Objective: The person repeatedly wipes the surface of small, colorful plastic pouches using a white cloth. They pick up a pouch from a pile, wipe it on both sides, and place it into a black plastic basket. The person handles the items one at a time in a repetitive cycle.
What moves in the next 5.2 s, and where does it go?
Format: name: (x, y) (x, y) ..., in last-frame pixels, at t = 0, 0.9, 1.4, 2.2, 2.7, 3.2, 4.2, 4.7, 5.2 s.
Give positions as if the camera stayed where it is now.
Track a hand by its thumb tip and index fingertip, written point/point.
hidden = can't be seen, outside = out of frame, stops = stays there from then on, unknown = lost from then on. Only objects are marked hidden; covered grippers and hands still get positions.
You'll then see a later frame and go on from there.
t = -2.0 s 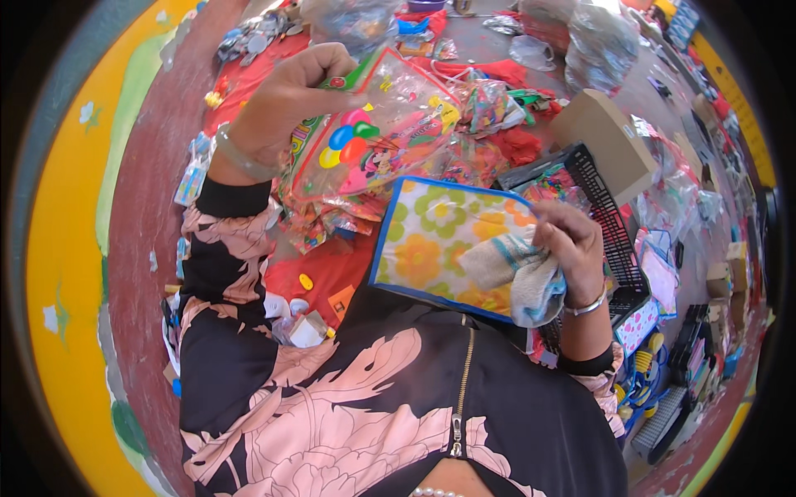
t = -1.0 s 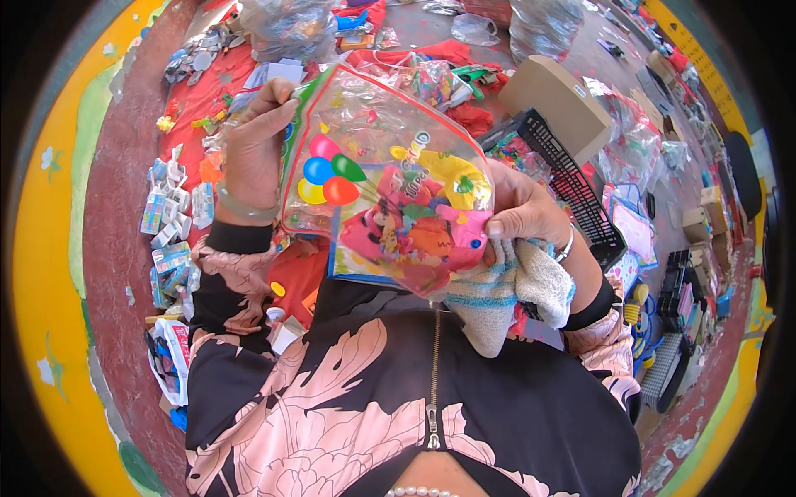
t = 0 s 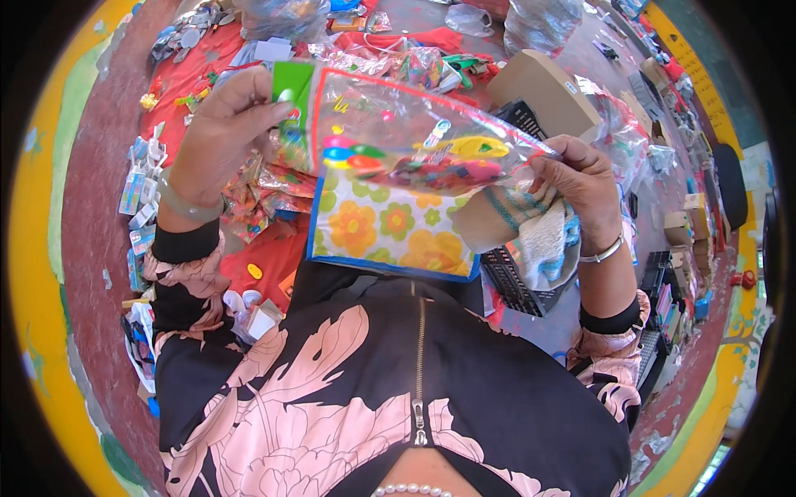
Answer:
white cloth with blue stripes: (529, 234) (521, 248) (366, 194) (529, 241) (502, 202) (502, 208) (519, 231) (503, 172) (515, 259)
clear pouch of colorful balloons: (404, 139) (402, 201) (414, 194) (410, 204) (407, 204) (403, 206) (365, 147) (393, 102) (393, 213)
left hand: (283, 103)/(282, 104) (316, 221)/(325, 222) (342, 223)/(341, 178) (339, 217)/(337, 178) (346, 174)/(330, 134) (345, 173)/(348, 170) (354, 84)/(378, 56) (309, 78)/(323, 62) (318, 246)/(335, 237)
right hand: (539, 160)/(534, 152) (532, 204)/(523, 198) (363, 215)/(352, 190) (554, 220)/(550, 216) (481, 162)/(485, 159) (473, 165)/(471, 162) (477, 183)/(461, 154) (511, 138)/(505, 124) (520, 229)/(515, 217)

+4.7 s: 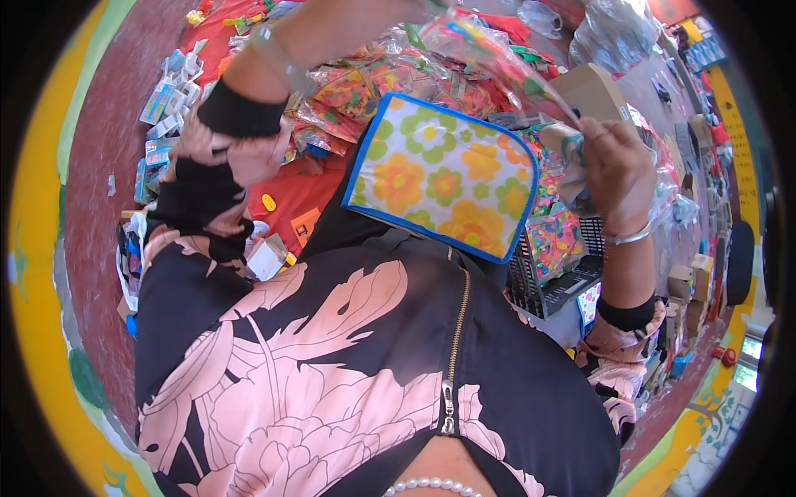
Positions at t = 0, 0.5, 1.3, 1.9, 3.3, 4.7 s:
white cloth with blue stripes: (572, 168) (555, 254) (474, 160) (576, 223) (605, 234) (476, 178)
clear pouch of colorful balloons: (498, 65) (448, 173) (440, 175) (447, 177) (607, 205) hidden
left hand: (426, 12)/(445, 3) (361, 185)/(384, 180) (388, 160)/(385, 135) (399, 132)/(403, 136) (420, 166)/(434, 156) (428, 164)/(436, 152)
right hand: (589, 140)/(586, 125) (567, 227)/(565, 214) (470, 170)/(469, 140) (604, 201)/(590, 214) (623, 211)/(624, 211) (506, 155)/(505, 152)

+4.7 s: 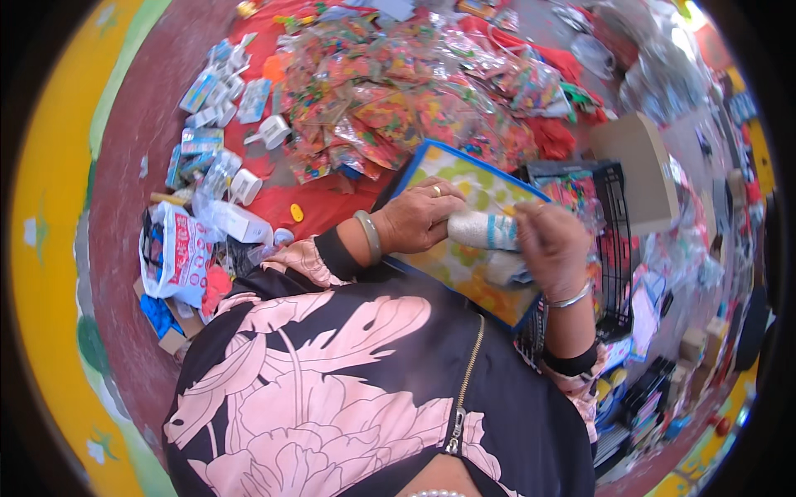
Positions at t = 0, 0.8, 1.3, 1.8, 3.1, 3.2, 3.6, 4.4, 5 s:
white cloth with blue stripes: (495, 242) (504, 224) (499, 221) (489, 222) (460, 182) (449, 185) (512, 200) (580, 294) (613, 295)
clear pouch of colorful balloons: hidden (374, 151) (361, 148) (327, 123) (492, 225) (486, 224) (475, 221) (482, 225) (533, 201)
left hand: (449, 217)/(459, 206) (370, 156)/(371, 160) (358, 172)/(350, 169) (316, 111)/(317, 111) (418, 192)/(428, 195) (410, 193)/(422, 197) (413, 192)/(419, 197) (420, 190)/(420, 194) (427, 136)/(429, 138)
right hand: (530, 223)/(529, 219) (522, 222)/(522, 215) (521, 220)/(519, 213) (502, 229)/(506, 214) (452, 215)/(458, 188) (425, 216)/(428, 189) (490, 225)/(497, 198) (591, 256)/(598, 252) (635, 271)/(637, 259)

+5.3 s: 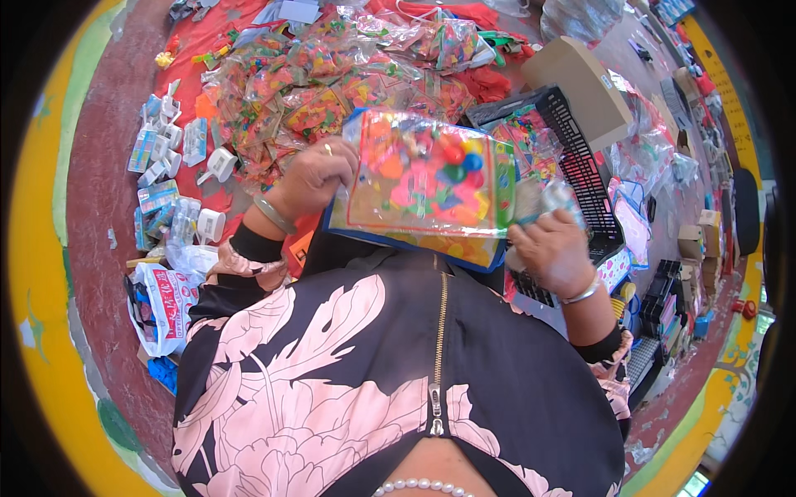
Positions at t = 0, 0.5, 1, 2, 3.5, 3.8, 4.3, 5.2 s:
white cloth with blue stripes: (545, 207) (371, 153) (462, 146) (593, 192) (558, 144) (446, 147) (450, 143) (456, 143)
clear pouch of colorful balloons: (432, 174) (427, 179) (416, 185) (540, 142) hidden hidden hidden hidden
left hand: (338, 175)/(345, 181) (348, 173)/(344, 150) (352, 178)/(346, 158) (502, 114)/(539, 104) (405, 189)/(414, 165) (354, 148)/(359, 142) (318, 124)/(311, 119) (301, 136)/(299, 137)
right hand: (530, 242)/(524, 230) (387, 186)/(373, 160) (461, 185)/(452, 155) (602, 147)/(602, 142) (581, 160)/(581, 147) (451, 186)/(442, 168) (458, 181)/(448, 164) (463, 179)/(454, 164)

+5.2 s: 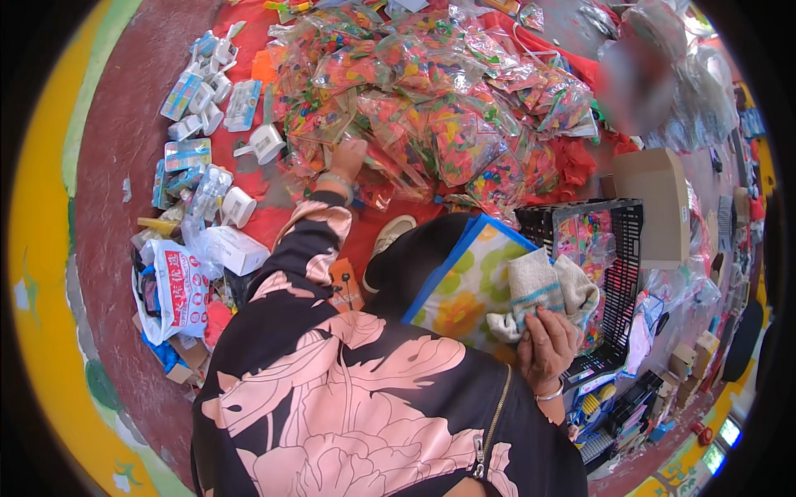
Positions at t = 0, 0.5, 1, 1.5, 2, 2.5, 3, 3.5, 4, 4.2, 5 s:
white cloth with blue stripes: (544, 293) (539, 296) (544, 297) (607, 339) (470, 291) (558, 296) (588, 345) (573, 284) (617, 431) (620, 427) (459, 286)
clear pouch of colorful balloons: (379, 168) (368, 167) (338, 193) (512, 317) (493, 292) (499, 306) (507, 307) (503, 297) (588, 387) (540, 386) (509, 296)
left hand: (371, 150)/(367, 148) (339, 177)/(336, 177) (252, 140)/(309, 105) (471, 258)/(477, 256) (437, 254)/(450, 243) (453, 254)/(462, 253) (457, 259)/(461, 258) (459, 268)/(464, 264) (485, 345)/(505, 322) (453, 326)/(473, 320) (436, 266)/(440, 246)
right hand: (530, 333)/(531, 318) (526, 331)/(529, 317) (533, 324)/(537, 311) (631, 346)/(640, 332) (448, 328)/(456, 296) (556, 338)/(572, 317) (623, 328)/(624, 316) (587, 271)/(582, 262) (646, 425)/(652, 411) (589, 440)/(588, 437) (464, 314)/(466, 281)

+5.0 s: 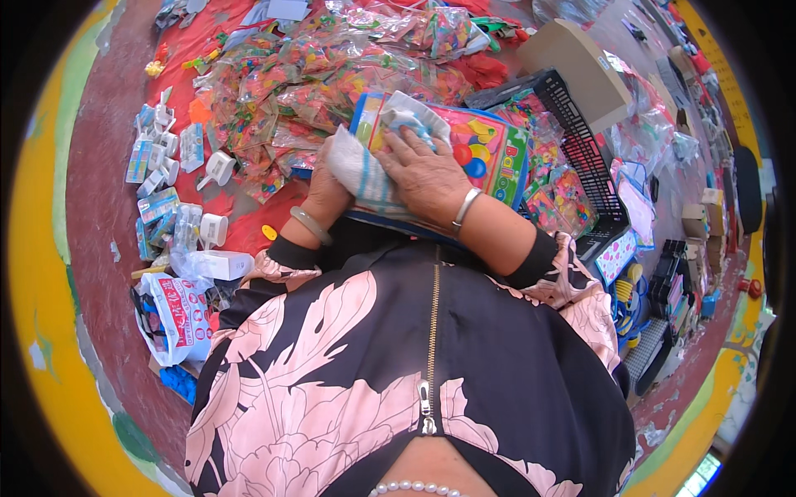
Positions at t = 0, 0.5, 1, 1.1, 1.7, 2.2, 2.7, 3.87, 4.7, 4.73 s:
white cloth with blue stripes: (379, 155) (548, 198) (546, 208) (546, 206) (510, 242) (523, 224) (624, 213) (579, 133) (469, 140) (470, 140)
clear pouch of colorful balloons: (442, 159) (439, 171) (452, 162) (451, 158) (434, 163) (461, 153) (604, 193) hidden hidden hidden
left hand: (363, 160)/(359, 144) (365, 158)/(356, 147) (385, 136)/(387, 131) (377, 121)/(379, 116) (386, 141)/(392, 135) (383, 125)/(399, 114) (395, 137)/(406, 140) (409, 143)/(416, 150) (307, 180)/(303, 163) (310, 182)/(306, 164)
right hand: (398, 179)/(384, 149) (554, 206)/(556, 197) (551, 168)/(551, 129) (544, 167)/(541, 137) (511, 212)/(509, 196) (537, 186)/(535, 195) (637, 175)/(630, 176) (594, 139)/(595, 123) (478, 169)/(470, 152) (479, 169)/(471, 152)

